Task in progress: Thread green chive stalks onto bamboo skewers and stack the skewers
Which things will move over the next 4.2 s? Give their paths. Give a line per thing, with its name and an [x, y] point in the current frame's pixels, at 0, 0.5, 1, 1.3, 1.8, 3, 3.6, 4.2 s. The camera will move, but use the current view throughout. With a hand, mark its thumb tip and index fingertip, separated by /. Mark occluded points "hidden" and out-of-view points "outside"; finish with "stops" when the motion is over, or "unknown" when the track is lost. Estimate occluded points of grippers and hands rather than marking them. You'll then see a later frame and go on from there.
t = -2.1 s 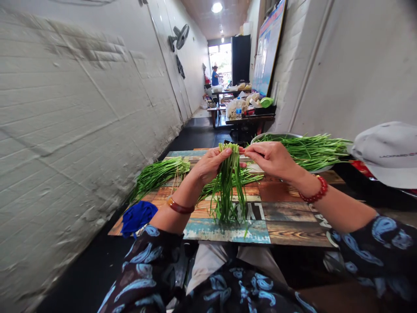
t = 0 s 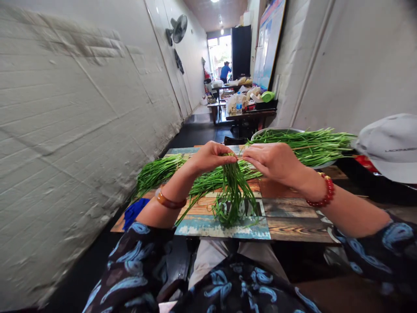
bamboo skewer threaded with green chives: [233, 181] [236, 177] [236, 177] [235, 174] [233, 169] [232, 193] [233, 191] [242, 189]
left hand: [240, 162]/[238, 165] [227, 151]/[231, 147] [233, 157]/[232, 157] [237, 161]/[240, 155] [234, 175]/[238, 170] [247, 192]/[248, 184] [231, 172]/[231, 172] [247, 169]/[247, 171]
right hand: [244, 160]/[246, 163] [248, 155]/[247, 159] [246, 157]/[246, 162] [248, 153]/[247, 158] [248, 150]/[247, 155] [249, 188]/[251, 193] [248, 184]/[251, 190] [252, 187]/[253, 191]

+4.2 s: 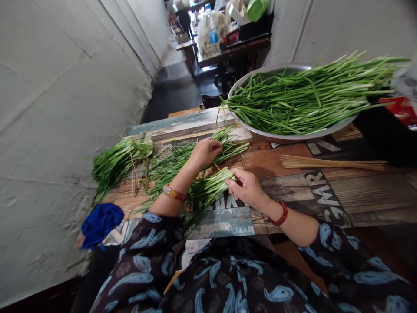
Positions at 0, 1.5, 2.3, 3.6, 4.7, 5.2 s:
left hand: [221, 149]/[223, 151] [219, 157]/[220, 159] [219, 159]/[219, 162] [218, 159]/[219, 162] [223, 164]/[226, 169] [218, 159]/[216, 167]
right hand: [226, 180]/[228, 184] [230, 172]/[229, 173] [230, 172]/[228, 171] [230, 170]/[228, 171] [228, 170]/[228, 168] [227, 171]/[228, 174]

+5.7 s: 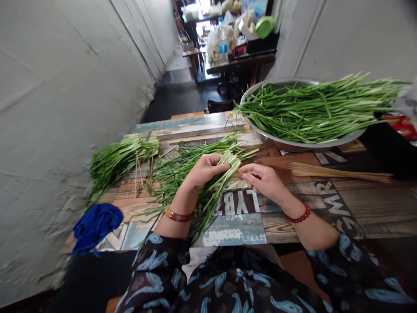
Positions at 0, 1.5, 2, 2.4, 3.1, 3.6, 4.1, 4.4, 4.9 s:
bamboo skewer threaded with green chives: [220, 172] [81, 75] outside [116, 167] [117, 160] stops
bundle of bare bamboo skewers: [339, 173] [339, 173] [339, 173] [339, 173] [339, 173] [339, 173] [339, 173] [331, 177] [285, 182]
left hand: [233, 168]/[229, 171] [144, 209]/[151, 193] [174, 220]/[179, 212] [176, 225]/[182, 221] [172, 224]/[180, 221] [172, 219]/[175, 207] [198, 208]/[200, 196] [209, 204]/[212, 196] [240, 178]/[238, 177]

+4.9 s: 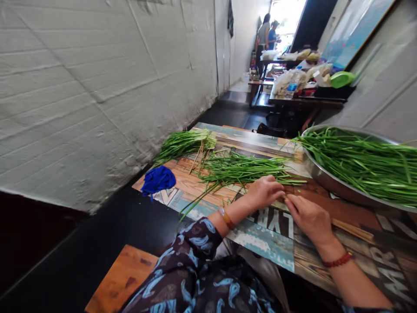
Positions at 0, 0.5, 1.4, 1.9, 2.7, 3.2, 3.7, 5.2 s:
bamboo skewer threaded with green chives: [188, 140] [188, 140] [184, 139] [183, 132] [187, 136] [187, 141] [192, 140] [192, 140]
bundle of bare bamboo skewers: [329, 220] [328, 220] [332, 223] [332, 223] [332, 223] [332, 223] [332, 223] [314, 203]
left hand: [285, 192]/[282, 191] [280, 200]/[274, 201] [205, 151]/[199, 150] [194, 138]/[194, 141] [209, 139]/[206, 140] [210, 150]/[207, 146] [201, 165]/[198, 154] [272, 179]/[274, 182]

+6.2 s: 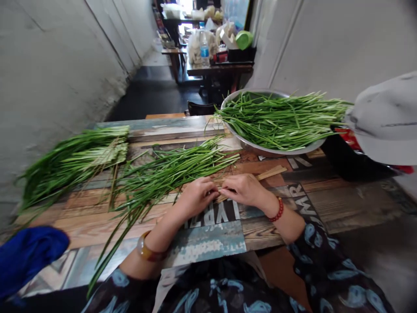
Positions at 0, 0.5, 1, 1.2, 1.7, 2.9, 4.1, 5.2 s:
bundle of bare bamboo skewers: [251, 183] [252, 182] [250, 183] [248, 184] [250, 183] [255, 188] [269, 182] [282, 180]
single bamboo skewer: hidden hidden hidden hidden hidden hidden [170, 162] [228, 200]
left hand: [218, 192]/[216, 195] [216, 189]/[212, 195] [213, 185]/[213, 192] [214, 186]/[212, 193] [217, 189]/[211, 194] [219, 192]/[219, 192] [153, 167]/[152, 175] [179, 167]/[183, 171]
right hand: [222, 190]/[227, 192] [222, 191]/[226, 193] [227, 187]/[231, 190] [228, 186]/[235, 192] [224, 187]/[227, 191] [222, 194]/[222, 194] [258, 179]/[257, 178] [207, 182]/[201, 181]

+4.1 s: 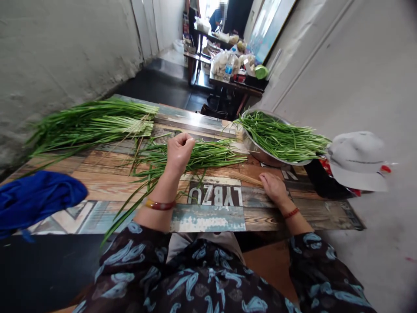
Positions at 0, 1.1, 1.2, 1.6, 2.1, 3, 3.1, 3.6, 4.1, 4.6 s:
bundle of bare bamboo skewers: [264, 185] [275, 186] stops
single bamboo skewer: [207, 142] [241, 184] [243, 189] [246, 188] [244, 189] [260, 183] [261, 181] [261, 182] [262, 182] [248, 187]
single green chive stalk: hidden hidden hidden hidden hidden hidden hidden [216, 158] [228, 130] [202, 167]
left hand: [193, 142]/[190, 148] [210, 149]/[210, 153] [202, 145]/[203, 149] [197, 158]/[196, 160] [221, 157]/[216, 159] [213, 144]/[212, 147] [217, 140]/[216, 139] [235, 160]/[233, 162] [232, 135]/[232, 131] [229, 163]/[226, 164]
right hand: [260, 178]/[258, 177] [228, 167]/[221, 165] [232, 164]/[227, 165] [234, 165]/[230, 167] [232, 169]/[224, 170] [257, 154]/[251, 151] [258, 153]/[252, 150] [262, 152]/[254, 148] [261, 153]/[254, 149] [241, 165]/[231, 163]

